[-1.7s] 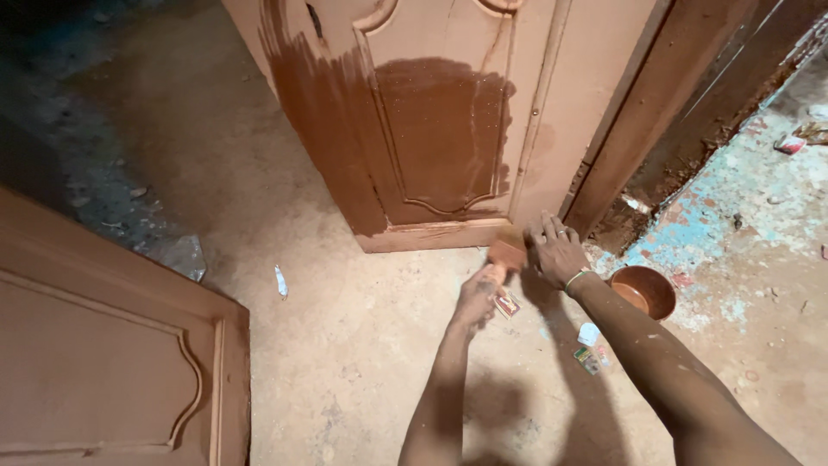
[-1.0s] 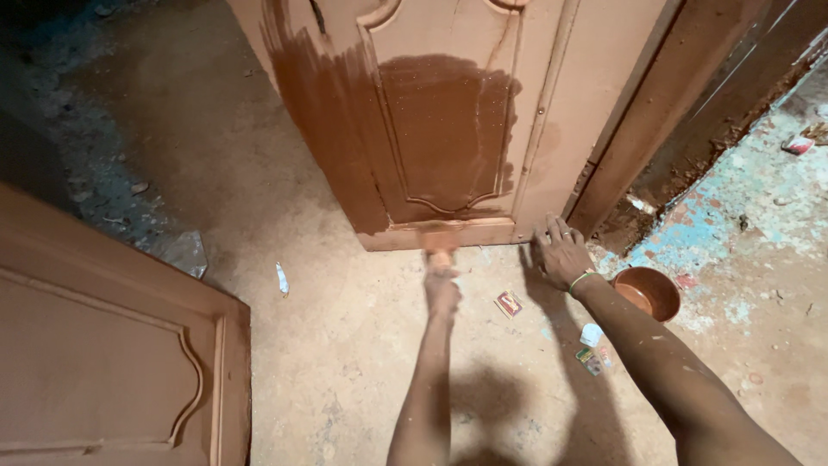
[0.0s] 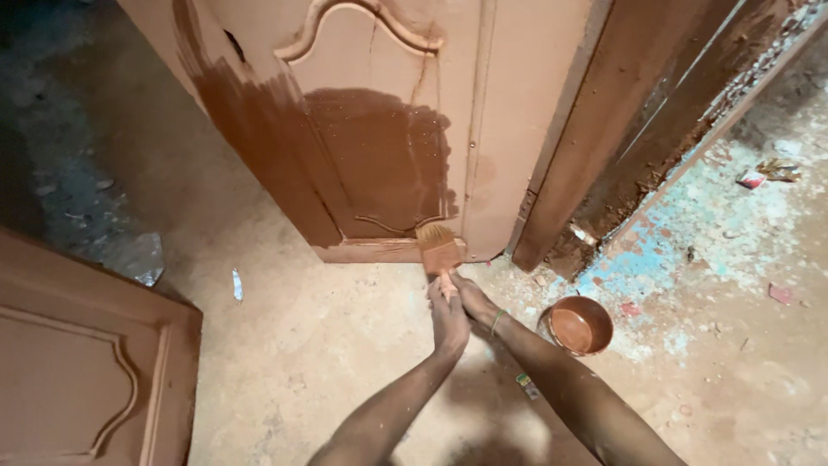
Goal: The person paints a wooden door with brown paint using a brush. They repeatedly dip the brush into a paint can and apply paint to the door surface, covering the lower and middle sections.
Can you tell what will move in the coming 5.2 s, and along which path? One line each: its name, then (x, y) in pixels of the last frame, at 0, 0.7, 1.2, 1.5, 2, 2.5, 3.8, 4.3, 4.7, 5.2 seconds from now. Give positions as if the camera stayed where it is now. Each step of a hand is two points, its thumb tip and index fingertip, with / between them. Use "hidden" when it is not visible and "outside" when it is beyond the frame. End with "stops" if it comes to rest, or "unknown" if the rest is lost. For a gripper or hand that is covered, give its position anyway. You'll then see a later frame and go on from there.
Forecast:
wide paintbrush with wooden handle: (441, 258) (588, 279) (587, 284) (494, 280) (616, 287) (521, 282) (583, 282) (599, 226) (559, 267) (580, 222)
left hand: (451, 280)/(440, 273) (472, 272)/(462, 231) (469, 268)/(446, 234) (478, 264)/(457, 233) (484, 260)/(464, 230) (485, 257)/(463, 229) (529, 268)/(506, 236) (524, 268)/(503, 236) (520, 259)/(499, 227) (525, 244)/(517, 209)
right hand: (449, 268)/(430, 286) (576, 299)/(573, 297) (577, 294)/(567, 294) (499, 296)/(486, 302) (611, 293)/(596, 297) (529, 298)/(518, 307) (589, 319)/(590, 295) (591, 280)/(608, 249) (568, 293)/(560, 279) (586, 265)/(581, 243)

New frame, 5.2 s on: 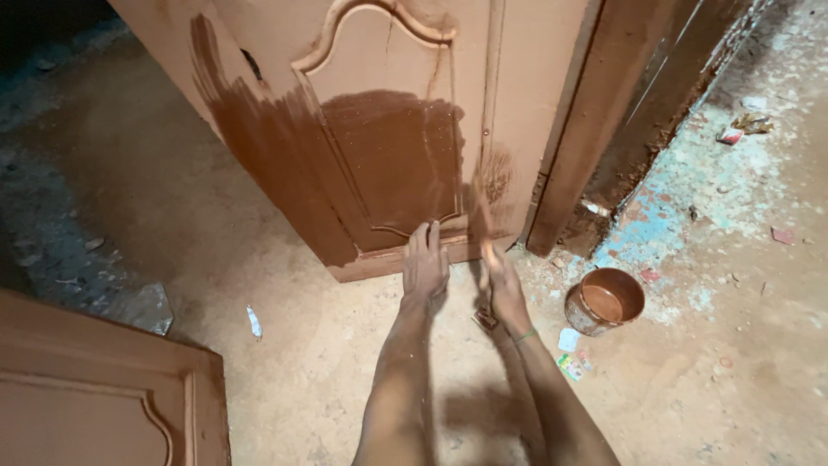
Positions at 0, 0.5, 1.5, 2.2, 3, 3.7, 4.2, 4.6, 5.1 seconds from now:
wide paintbrush with wooden handle: (484, 223) (485, 208) (543, 231) (527, 239) (491, 233) (429, 203) (415, 150) (396, 175) (469, 220)
left hand: (446, 249)/(434, 220) (440, 246)/(427, 212) (423, 241)/(408, 210) (423, 240)/(408, 209) (420, 238)/(403, 208) (391, 229)/(369, 202) (388, 221)/(366, 195) (376, 219)/(352, 195) (415, 217)/(401, 190)
right hand: (493, 258)/(490, 240) (499, 252)/(496, 232) (521, 266)/(537, 250) (506, 270)/(522, 254) (481, 267)/(492, 247) (438, 250)/(438, 216) (432, 205)/(431, 169) (411, 211)/(407, 184) (480, 253)/(479, 237)

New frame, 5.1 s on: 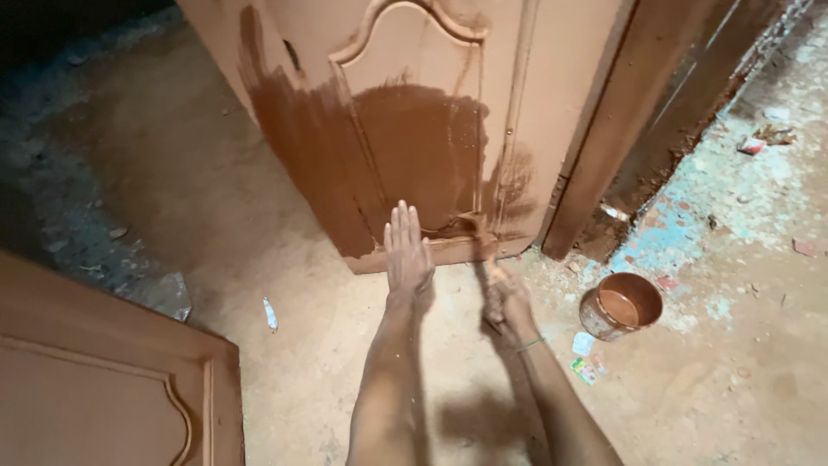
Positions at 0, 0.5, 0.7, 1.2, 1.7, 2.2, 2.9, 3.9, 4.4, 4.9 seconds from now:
wide paintbrush with wooden handle: (485, 243) (548, 192) (510, 225) (527, 206) (505, 286) (542, 246) (577, 313) (639, 247) (531, 151) (523, 219)
can of brown paint: (622, 306) (622, 306) (622, 306) (622, 306) (622, 306) (622, 306) (590, 313) (609, 307) stops
left hand: (425, 238)/(410, 207) (445, 241)/(433, 207) (452, 241)/(442, 207) (455, 243)/(445, 210) (454, 246)/(443, 212) (481, 249)/(474, 214) (558, 314)/(547, 304) (501, 259)/(495, 254) (459, 225)/(443, 191) (471, 233)/(456, 200)
right hand: (496, 282)/(495, 263) (539, 247)/(556, 219) (514, 267)/(522, 241) (525, 257)/(539, 228) (507, 300)/(511, 287) (578, 258)/(564, 240) (589, 322)/(594, 315) (672, 262)/(654, 248) (566, 203)/(558, 174) (516, 264)/(528, 242)

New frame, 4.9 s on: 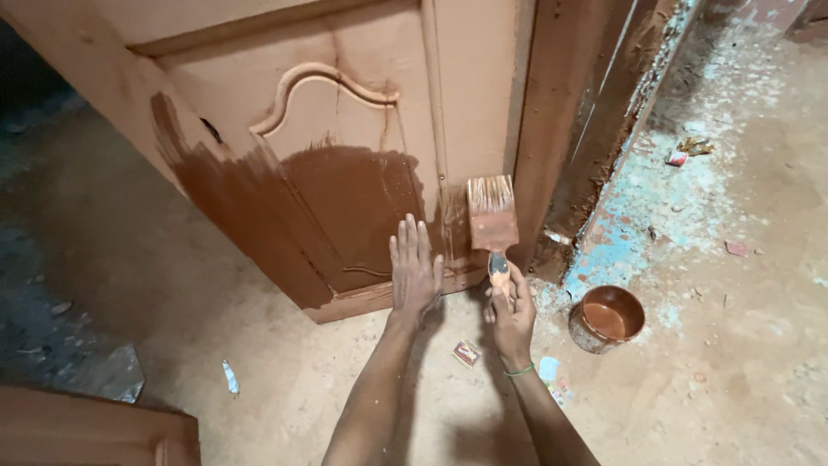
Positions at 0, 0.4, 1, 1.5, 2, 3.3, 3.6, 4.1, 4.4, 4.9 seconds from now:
wide paintbrush with wooden handle: (494, 233) (485, 223) (491, 264) (495, 242) (493, 250) (470, 215) (447, 287) (453, 205) (446, 266) (440, 254)
left hand: (440, 256)/(417, 221) (435, 257)/(413, 224) (436, 262)/(418, 228) (435, 264)/(417, 228) (430, 264)/(410, 230) (426, 267)/(407, 232) (416, 271)/(398, 236) (417, 275)/(397, 240) (414, 274)/(393, 240) (404, 274)/(386, 242)
right hand: (495, 286)/(504, 258) (489, 276)/(498, 248) (500, 300)/(503, 277) (502, 286)/(508, 261) (506, 288)/(508, 266) (496, 273)/(488, 243) (467, 314)/(459, 311) (491, 265)/(469, 238) (467, 295)/(453, 294) (467, 293)/(452, 280)

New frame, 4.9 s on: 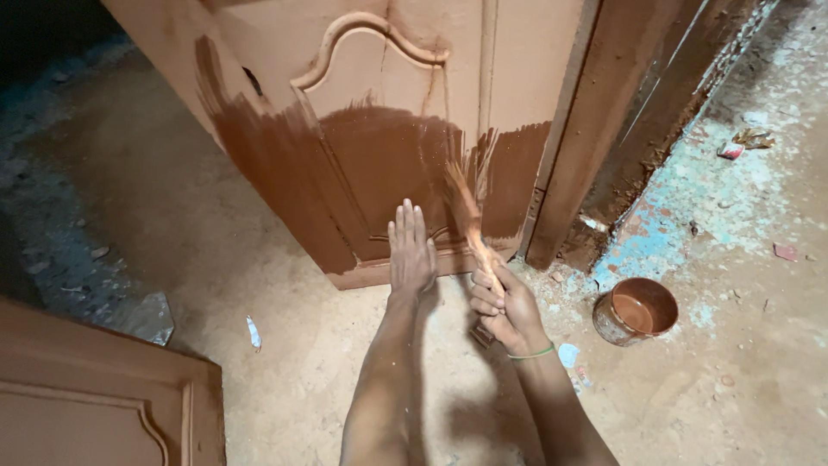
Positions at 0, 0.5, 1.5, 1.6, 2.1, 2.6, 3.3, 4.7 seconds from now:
wide paintbrush with wooden handle: (471, 220) (470, 281) (487, 288) (487, 278) (485, 196) (482, 247) (474, 281) (444, 168)
left hand: (430, 240)/(415, 205) (432, 242)/(418, 206) (439, 241)/(425, 205) (438, 242)/(423, 206) (438, 241)/(425, 206) (436, 242)/(422, 206) (436, 241)/(424, 205) (406, 247)/(391, 210)
right hand: (495, 262)/(481, 248) (484, 299)/(476, 300) (488, 306)/(492, 292) (488, 298)/(493, 282) (493, 255)/(503, 222) (488, 280)/(491, 259) (482, 304)/(484, 290) (465, 223)/(463, 186)

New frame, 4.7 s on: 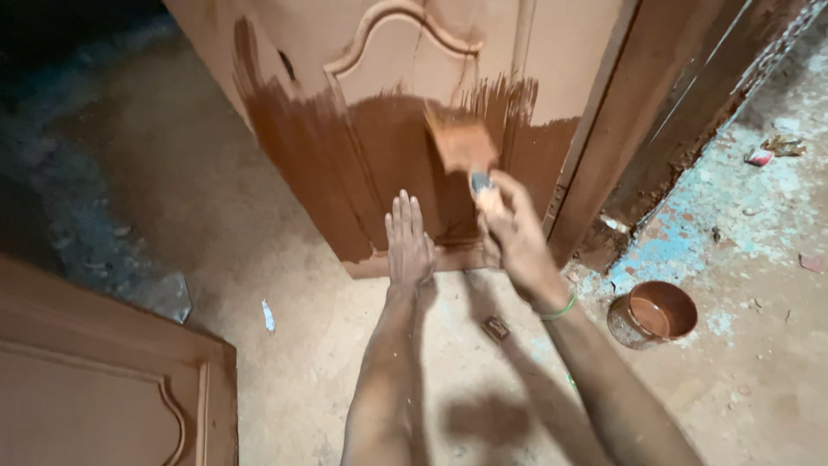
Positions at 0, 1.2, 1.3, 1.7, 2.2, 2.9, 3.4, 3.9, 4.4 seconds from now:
wide paintbrush with wooden handle: (470, 155) (609, 83) (644, 58) (542, 238) (649, 72) (674, 35) (507, 217) (523, 100) (512, 136)
left hand: (423, 236)/(411, 198) (491, 166)/(474, 110) (491, 167)/(474, 112) (494, 167)/(477, 110) (498, 168)/(480, 112) (491, 166)/(473, 110) (471, 163)/(451, 107) (451, 169)/(429, 115) (452, 162)/(426, 108)
right hand: (488, 211)/(488, 175) (620, 183)/(616, 141) (645, 173)/(645, 125) (558, 266)/(549, 241) (668, 175)/(670, 122) (678, 147)/(681, 92) (533, 248)/(518, 224) (539, 186)/(540, 139) (551, 180)/(532, 149)

